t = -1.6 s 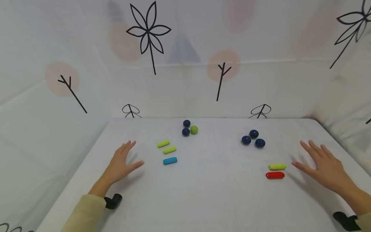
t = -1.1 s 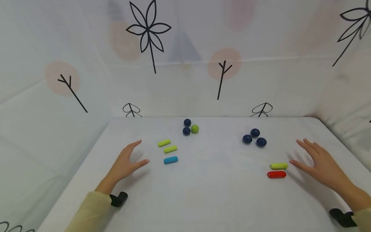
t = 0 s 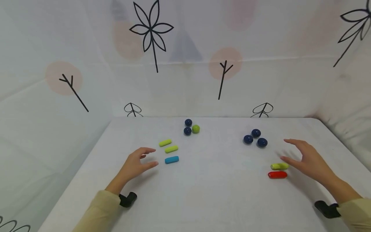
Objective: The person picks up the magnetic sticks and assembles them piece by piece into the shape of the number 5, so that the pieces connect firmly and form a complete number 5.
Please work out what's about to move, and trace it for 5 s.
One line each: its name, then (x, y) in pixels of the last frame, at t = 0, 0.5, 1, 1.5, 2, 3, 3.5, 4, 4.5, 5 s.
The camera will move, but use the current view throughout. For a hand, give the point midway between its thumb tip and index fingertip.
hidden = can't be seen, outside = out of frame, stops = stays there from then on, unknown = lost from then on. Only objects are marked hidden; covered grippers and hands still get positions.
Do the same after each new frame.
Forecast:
light blue magnetic stick: (172, 160) (172, 160) (172, 160) (172, 160) (172, 160) (173, 159) (180, 159) (187, 157) (196, 157) (207, 158)
left hand: (161, 157) (165, 158) (171, 160) (174, 159) (178, 159) (179, 160) (186, 161) (193, 159) (202, 158) (212, 159)
right hand: (289, 150) (283, 152) (280, 151) (277, 150) (275, 148) (270, 143) (269, 141) stops

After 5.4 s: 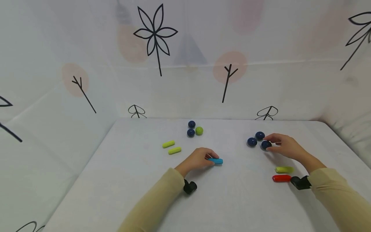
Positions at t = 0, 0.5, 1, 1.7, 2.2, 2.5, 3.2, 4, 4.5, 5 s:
dark blue magnetic ball: (266, 146) (266, 146) (266, 148) (258, 152) (250, 155) (246, 156) (237, 159) (229, 162) stops
right hand: (271, 146) (272, 147) (271, 149) (263, 154) (255, 157) (251, 158) (242, 160) (234, 163) stops

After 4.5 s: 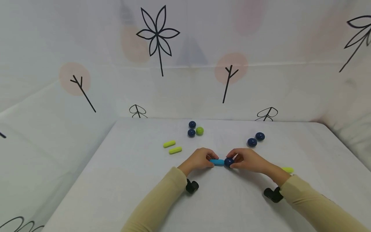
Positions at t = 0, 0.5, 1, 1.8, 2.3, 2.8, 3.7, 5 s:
dark blue magnetic ball: (191, 133) (191, 133) (191, 133) (191, 133) (191, 133) (191, 133) (194, 136) (197, 145)
left hand: (221, 163) (219, 161) (212, 156) (205, 147) (200, 140) (196, 133) (200, 136) (203, 146)

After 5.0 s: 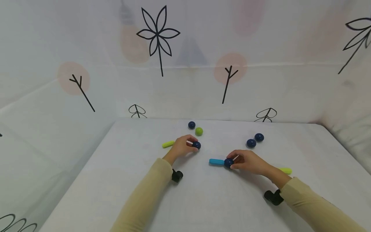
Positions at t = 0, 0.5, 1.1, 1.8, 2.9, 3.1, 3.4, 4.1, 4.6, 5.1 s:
dark blue magnetic ball: (197, 146) (200, 153) (202, 160) stops
left hand: (203, 146) (206, 153) (209, 161) (211, 162) (191, 151) (188, 149) (183, 149) (181, 149) (182, 150) (183, 152)

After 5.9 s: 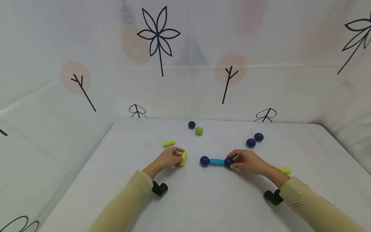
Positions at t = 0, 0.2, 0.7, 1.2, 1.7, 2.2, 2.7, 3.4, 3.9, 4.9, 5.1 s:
lime green magnetic stick: (183, 159) (186, 161) (191, 164) (195, 168) (200, 171) (204, 173) stops
dark blue magnetic ball: (250, 143) (250, 143) (250, 143) (250, 143) (250, 143) (250, 143) (250, 143) (250, 143) (249, 145) (253, 149) (251, 151)
left hand: (189, 157) (192, 158) (197, 162) (201, 166) (204, 166) (209, 166) (210, 163) stops
right hand: (234, 164) (234, 164) (234, 164) (234, 164) (234, 164) (234, 164) (234, 164) (245, 154) (253, 146) (256, 150) (255, 152)

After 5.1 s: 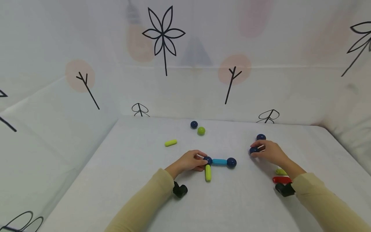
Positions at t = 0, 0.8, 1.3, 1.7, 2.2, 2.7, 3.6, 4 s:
light blue magnetic stick: (220, 162) (220, 162) (220, 162) (220, 160) (220, 157) stops
dark blue magnetic ball: (231, 163) (231, 163) (231, 163) (231, 159) (231, 155) stops
dark blue magnetic ball: (208, 161) (208, 161) (208, 161) (208, 159) (209, 155) stops
lime green magnetic stick: (208, 173) (208, 173) (208, 173) (209, 171) (209, 167) (209, 164) stops
dark blue magnetic ball: (254, 151) (247, 158) (238, 162) (231, 164) (222, 168) (216, 173) (211, 176) (211, 176)
left hand: (213, 160) (213, 161) (213, 161) (213, 159) (214, 155) stops
right hand: (257, 153) (250, 159) (241, 163) (234, 165) (226, 170) (219, 175) (218, 178) (226, 174)

